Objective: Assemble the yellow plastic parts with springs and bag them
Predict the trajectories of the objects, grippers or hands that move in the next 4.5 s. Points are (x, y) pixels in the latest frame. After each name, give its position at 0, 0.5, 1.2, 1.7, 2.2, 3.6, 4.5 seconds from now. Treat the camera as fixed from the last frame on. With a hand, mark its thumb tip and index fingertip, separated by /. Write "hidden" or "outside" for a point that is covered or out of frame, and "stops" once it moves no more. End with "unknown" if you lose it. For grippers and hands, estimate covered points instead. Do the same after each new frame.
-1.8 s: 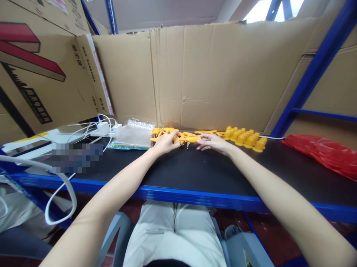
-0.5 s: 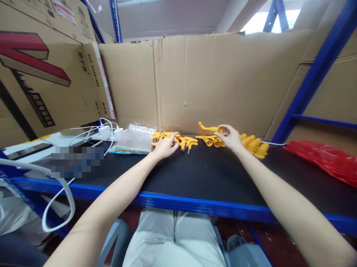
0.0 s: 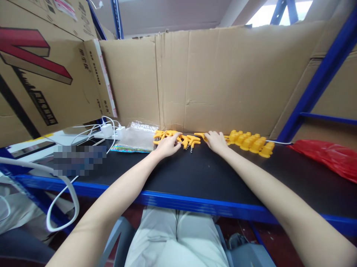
yellow bell-shaped plastic sleeve: (267, 151) (267, 151) hidden hidden (229, 150) (210, 144) (203, 145)
left hand: (180, 143)/(183, 135) (180, 143)/(183, 142) (188, 147)/(196, 144) (188, 144)/(192, 144) (192, 141)/(192, 140) (188, 139)/(186, 136) (182, 144)/(180, 143)
right hand: (207, 139)/(205, 137) (208, 143)/(209, 133) (251, 131)/(254, 126) unknown

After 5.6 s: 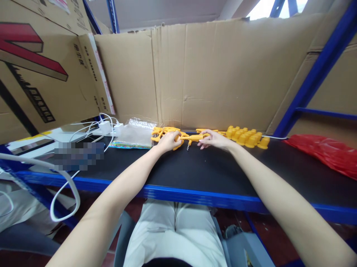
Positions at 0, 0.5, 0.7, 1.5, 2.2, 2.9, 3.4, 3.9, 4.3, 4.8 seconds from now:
yellow bell-shaped plastic sleeve: (197, 138) (196, 138) (196, 138) (196, 138) (195, 138) (194, 138) (210, 126) (203, 133) (199, 135) (199, 135)
yellow T-handle with metal spiral: (183, 138) (183, 138) (183, 138) (183, 138) (183, 137) (183, 137) (199, 122) (195, 128) (192, 130) (190, 132)
left hand: (181, 140)/(182, 137) (182, 140)/(182, 137) (182, 140)/(182, 137) (181, 140)/(181, 137) (182, 140)/(181, 136) (183, 140)/(182, 134) (183, 140)/(184, 132) (182, 140)/(184, 137) (182, 140)/(184, 139) (182, 144)/(189, 143)
right hand: (199, 139)/(199, 137) (199, 138)/(198, 139) (199, 140)/(198, 138) (198, 142)/(198, 137) (198, 136)/(197, 141) (198, 137)/(196, 136) (207, 128)/(208, 123) (199, 135)/(196, 134) (199, 137)/(195, 133) (245, 138)/(243, 134)

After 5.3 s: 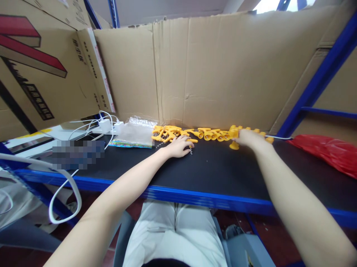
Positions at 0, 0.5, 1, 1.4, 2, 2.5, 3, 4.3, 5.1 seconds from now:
yellow bell-shaped plastic sleeve: (235, 144) (218, 144) (215, 146) (215, 145) (211, 141) (206, 138) (204, 139) (203, 138) (201, 138)
left hand: (190, 151)/(194, 148) (190, 145)/(194, 142) (188, 146)/(190, 144) (188, 145)/(189, 143) (188, 143)/(190, 141) (188, 141)/(188, 136) (186, 141)/(186, 137) (185, 140)/(186, 135) (183, 140)/(185, 135)
right hand: (232, 138)/(238, 137) (213, 149)/(219, 147) (219, 149)/(216, 145) (217, 150)/(216, 145) (212, 146)/(209, 141) (206, 143)/(203, 137) (203, 143)/(199, 137) (208, 129)/(206, 144) (204, 140)/(203, 138)

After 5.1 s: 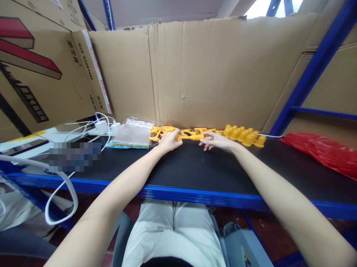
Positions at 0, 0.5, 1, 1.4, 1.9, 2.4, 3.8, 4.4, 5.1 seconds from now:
yellow T-handle with metal spiral: (184, 137) (184, 137) (184, 137) (184, 136) (184, 137) (184, 137) (187, 136) (214, 123) (214, 130)
yellow bell-shaped plastic sleeve: (197, 137) (197, 137) (196, 137) (197, 137) (198, 138) (197, 137) (201, 133) (223, 128) (221, 134)
right hand: (200, 140)/(199, 137) (200, 134)/(204, 141) (199, 137)/(201, 140) (199, 141)/(198, 134) (201, 131)/(203, 146) (201, 133)/(201, 142) (205, 130)/(205, 131) (221, 132)/(223, 126) (218, 136)/(221, 126)

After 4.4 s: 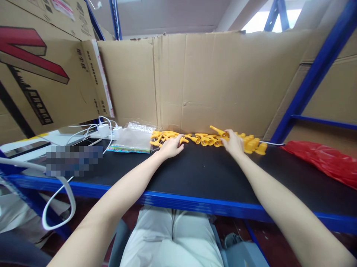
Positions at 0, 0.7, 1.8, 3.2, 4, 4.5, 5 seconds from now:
yellow T-handle with metal spiral: (215, 129) (214, 136) (215, 138) hidden hidden hidden hidden
yellow bell-shaped plastic sleeve: (224, 134) (222, 140) (221, 143) hidden hidden hidden hidden
yellow bell-shaped plastic sleeve: (252, 146) (252, 146) (235, 152) (203, 148) (196, 152) (200, 152) (207, 150)
yellow T-handle with metal spiral: (189, 138) (189, 138) (189, 138) (186, 143) (188, 146) (190, 150) (184, 145)
left hand: (183, 145)/(185, 138) (183, 146)/(185, 139) (176, 150)/(180, 153) (182, 149)/(186, 144) (185, 152)/(193, 148) (186, 150)/(187, 148) (179, 146)/(181, 142)
right hand: (222, 138)/(224, 133) (219, 143)/(221, 132) (228, 144)/(231, 142) (199, 152)/(197, 149) (196, 156)/(195, 155) (201, 157)/(203, 155) (203, 155)/(205, 148)

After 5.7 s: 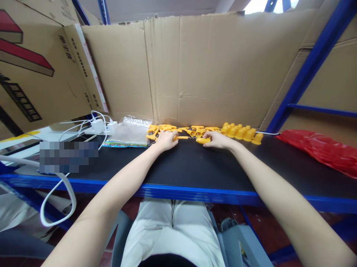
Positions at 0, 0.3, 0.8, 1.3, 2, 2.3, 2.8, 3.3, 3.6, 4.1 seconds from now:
yellow bell-shaped plastic sleeve: (203, 140) (204, 140) (196, 140) (194, 139) (194, 138) (194, 136) (193, 136) (194, 138) (194, 138) (192, 137)
right hand: (204, 146)/(205, 140) (205, 145)/(205, 140) (197, 144)/(194, 137) (197, 140)/(200, 142) (197, 134)/(201, 143) (196, 134)/(197, 139) (198, 139)/(198, 137) (198, 136)/(201, 142) (197, 133)/(199, 143) (195, 138)/(196, 138)

